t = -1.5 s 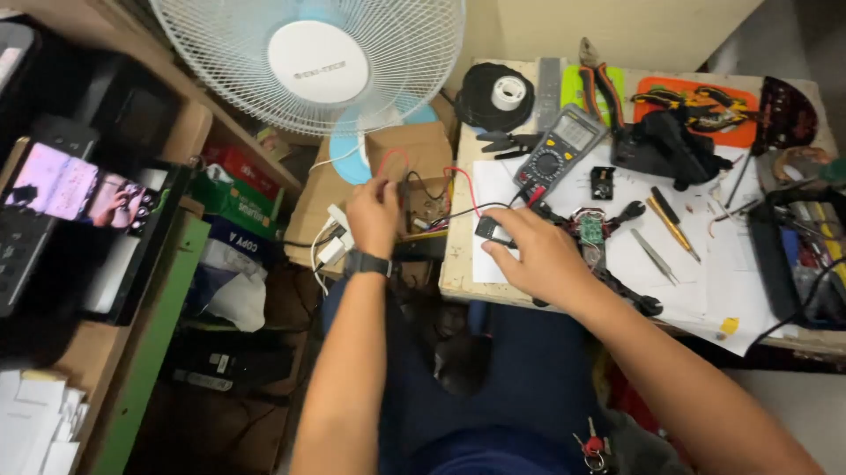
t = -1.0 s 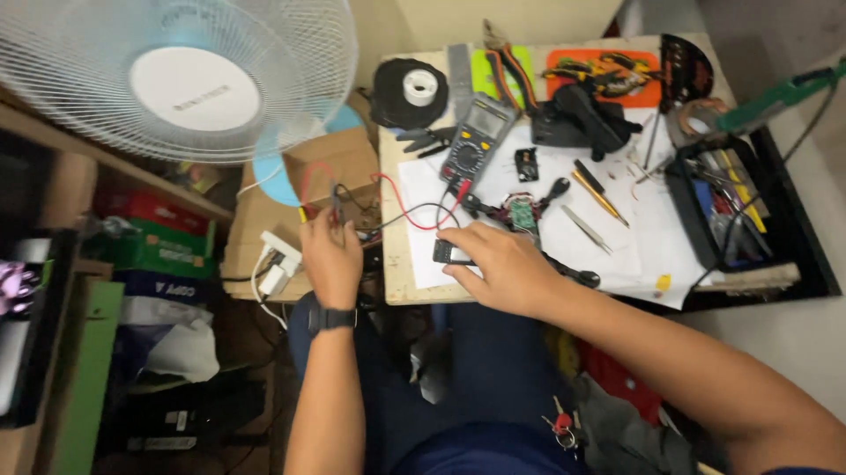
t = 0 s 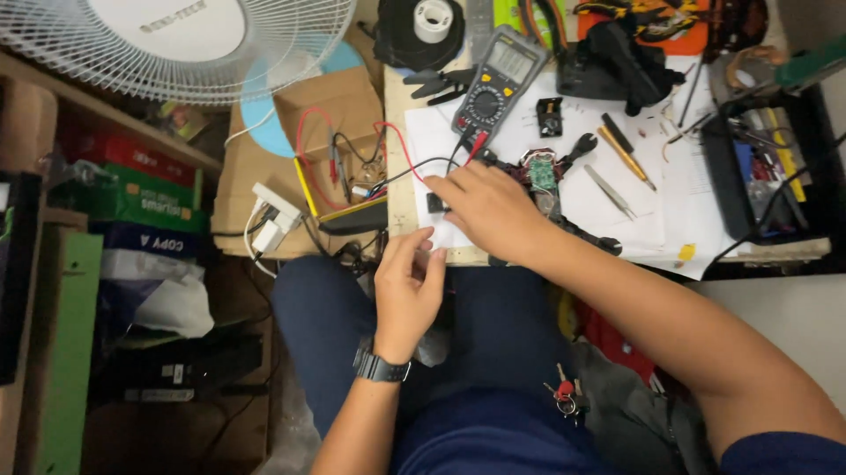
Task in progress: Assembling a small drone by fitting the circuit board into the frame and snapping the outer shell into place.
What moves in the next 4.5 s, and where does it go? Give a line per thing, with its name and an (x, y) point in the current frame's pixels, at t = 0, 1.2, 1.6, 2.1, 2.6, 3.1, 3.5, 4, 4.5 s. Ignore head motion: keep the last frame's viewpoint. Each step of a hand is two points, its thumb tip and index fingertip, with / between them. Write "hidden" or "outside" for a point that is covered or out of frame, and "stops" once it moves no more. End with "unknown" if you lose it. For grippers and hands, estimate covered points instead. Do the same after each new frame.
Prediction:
small black drone frame with green circuit board: (542, 181) (557, 193) (491, 194) (403, 261) (386, 258) (407, 259) (397, 261) (399, 268) (391, 263)
left hand: (440, 251)/(431, 230) (482, 269)/(482, 242) (423, 272)/(403, 222) (422, 254)/(432, 239) (409, 260)/(408, 267) (430, 266)/(421, 278) (418, 270)/(415, 279) (422, 275)/(438, 258) (415, 265)/(430, 254)
right hand: (451, 216)/(430, 183) (546, 223)/(550, 206) (481, 226)/(498, 213) (430, 289)/(421, 278) (436, 241)/(417, 233) (441, 250)/(429, 240) (433, 249)/(416, 241) (453, 207)/(432, 171) (445, 239)/(430, 212)

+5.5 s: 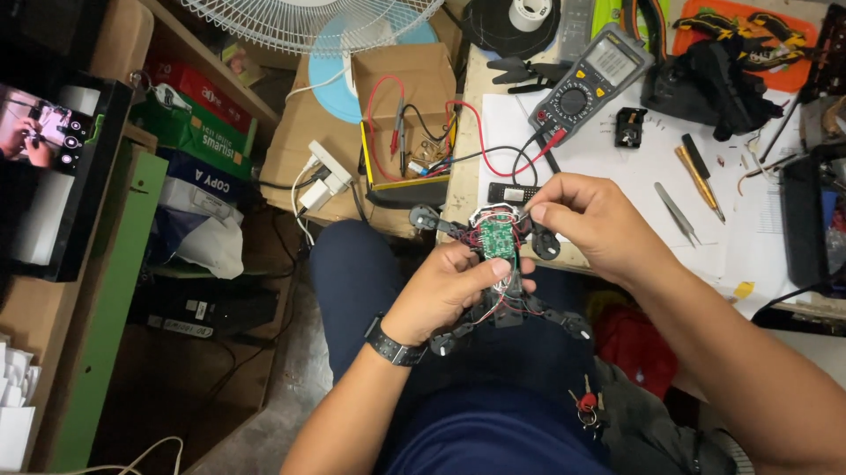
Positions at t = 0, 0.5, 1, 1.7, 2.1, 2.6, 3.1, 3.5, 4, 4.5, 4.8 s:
small black drone frame with green circuit board: (500, 252) (511, 251) (523, 260) (534, 256) (534, 260) (534, 265) (524, 268) (519, 274) (517, 272) (547, 205) (503, 223)
left hand: (513, 263)/(519, 253) (545, 258)/(530, 273) (551, 274)/(525, 289) (489, 240)/(478, 212) (489, 245)/(480, 204) (489, 252)/(475, 202) (488, 257)/(479, 222) (477, 255)/(479, 232) (472, 249)/(477, 221) (466, 295)/(468, 277) (507, 281)/(499, 209)
right hand: (534, 210)/(527, 209) (541, 208)/(524, 204) (526, 222)/(514, 225) (535, 212)/(523, 217) (537, 216)/(525, 219) (531, 218)/(519, 226) (533, 225)/(522, 229) (528, 233)/(515, 236) (526, 229)/(514, 231) (591, 199)/(586, 197) (544, 239)/(539, 230)

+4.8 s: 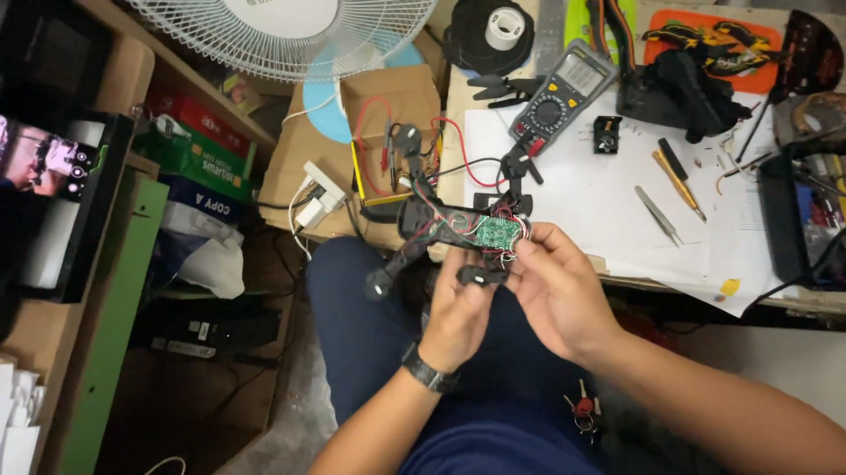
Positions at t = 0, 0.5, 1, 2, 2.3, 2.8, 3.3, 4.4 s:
small black drone frame with green circuit board: (481, 231) (484, 240) (487, 258) (469, 261) (480, 252) (488, 250) (465, 251) (457, 255)
silver metal tweezers: (657, 214) (657, 214) (647, 203) (579, 265) (579, 264) (567, 241) (526, 242) (520, 250)
left hand: (485, 285)/(478, 218) (479, 244)/(481, 203) (486, 266)/(496, 225) (465, 268)/(476, 233) (476, 260)/(487, 224) (487, 261)/(491, 223) (466, 262)/(471, 225) (459, 266)/(466, 230)
right hand: (522, 244)/(517, 236) (502, 280)/(509, 250) (668, 224)/(656, 206) (552, 270)/(560, 256) (547, 257)/(558, 250) (549, 239)/(551, 232) (515, 240)/(511, 234) (513, 244)/(501, 245)

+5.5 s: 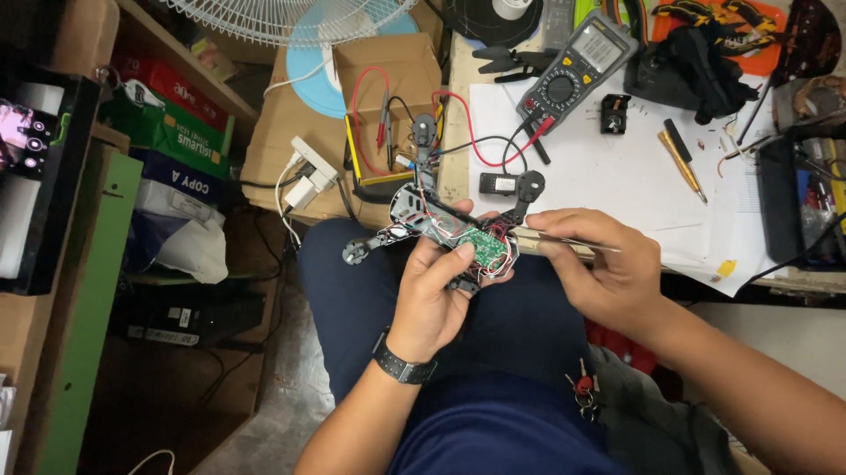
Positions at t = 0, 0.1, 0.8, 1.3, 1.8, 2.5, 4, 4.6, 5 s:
small black drone frame with green circuit board: (469, 239) (467, 237) (459, 229) (456, 230) (455, 231) stops
silver metal tweezers: (571, 240) (577, 235) (543, 213) (540, 212) (539, 211) (540, 214) (527, 227) (521, 231) (499, 258)
left hand: (469, 249)/(470, 206) (468, 249)/(467, 205) (469, 237)/(444, 196) stops
right hand: (540, 240)/(548, 229) (546, 237)/(557, 227) (509, 207)/(531, 208) (510, 205)/(529, 205) (512, 204)/(531, 204) (511, 203)/(528, 208) (502, 210)/(513, 214) (496, 215)/(506, 220) (485, 226)/(491, 235)

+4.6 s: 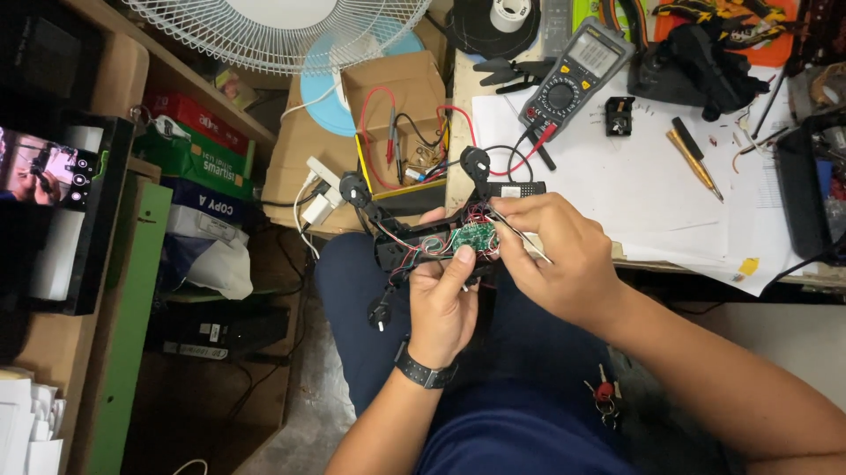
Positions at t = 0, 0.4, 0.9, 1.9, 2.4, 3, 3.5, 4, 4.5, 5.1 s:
small black drone frame with green circuit board: (459, 240) (457, 243) (454, 239) (453, 239) (455, 241) (449, 239) (451, 237) (452, 239) (468, 258) (482, 292)
silver metal tweezers: (522, 236) (501, 263) (512, 250) (530, 233) (526, 234) (546, 219) (554, 220) hidden hidden (560, 215)
left hand: (470, 247)/(441, 207) (471, 247)/(445, 205) (468, 245)/(440, 204) (459, 246)/(443, 203) (461, 248)/(445, 205) (457, 246)/(447, 207) (455, 247)/(446, 205) (458, 246)/(448, 206) (469, 264)/(477, 230) (478, 276)/(502, 264)
right hand: (497, 222)/(507, 227) (487, 234)/(492, 242) (487, 231)/(493, 234) (505, 226)/(508, 224) (503, 230)/(503, 226) (517, 220)/(521, 207) (525, 214)/(514, 205) (521, 220)/(482, 214) (566, 218)/(533, 208) (525, 221)/(513, 210)

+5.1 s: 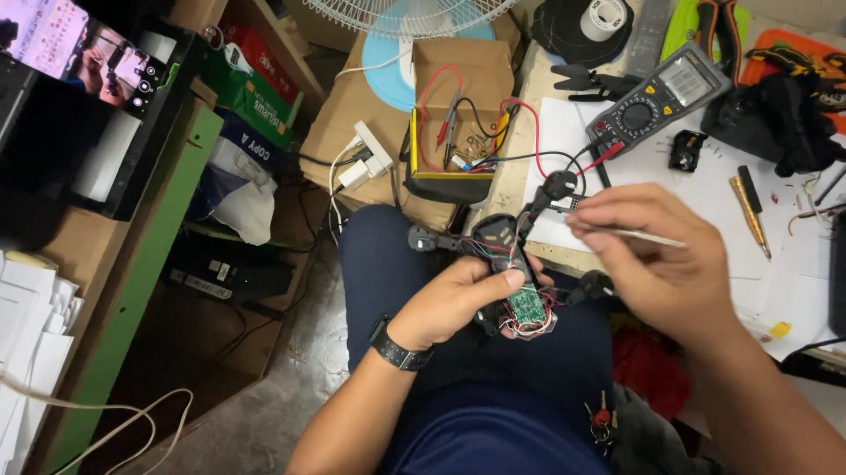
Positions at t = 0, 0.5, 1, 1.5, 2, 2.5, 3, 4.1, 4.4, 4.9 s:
small black drone frame with green circuit board: (520, 293) (529, 298) (527, 298) (528, 299) (527, 299) (526, 297) (521, 293) (525, 297) (519, 279) (472, 198)
silver metal tweezers: (628, 234) (600, 244) (605, 243) (597, 246) (595, 249) (596, 240) hidden (543, 260) (552, 252) (619, 189)
left hand: (521, 276)/(545, 270) (531, 280)/(554, 277) (532, 277)/(550, 271) (535, 282)/(553, 277) (533, 282)/(551, 278) (515, 245)/(553, 269) (522, 258)/(547, 264) (522, 243)/(544, 247) (514, 235)/(539, 238) (428, 173)/(467, 156)
right hand: (587, 231)/(580, 218) (569, 242)/(567, 238) (574, 233)/(572, 231) (570, 238)/(565, 234) (571, 239)/(561, 239) (567, 236)/(568, 229) (597, 222)/(582, 235) (558, 247)/(528, 225) (567, 249)/(558, 217) (627, 187)/(592, 183)

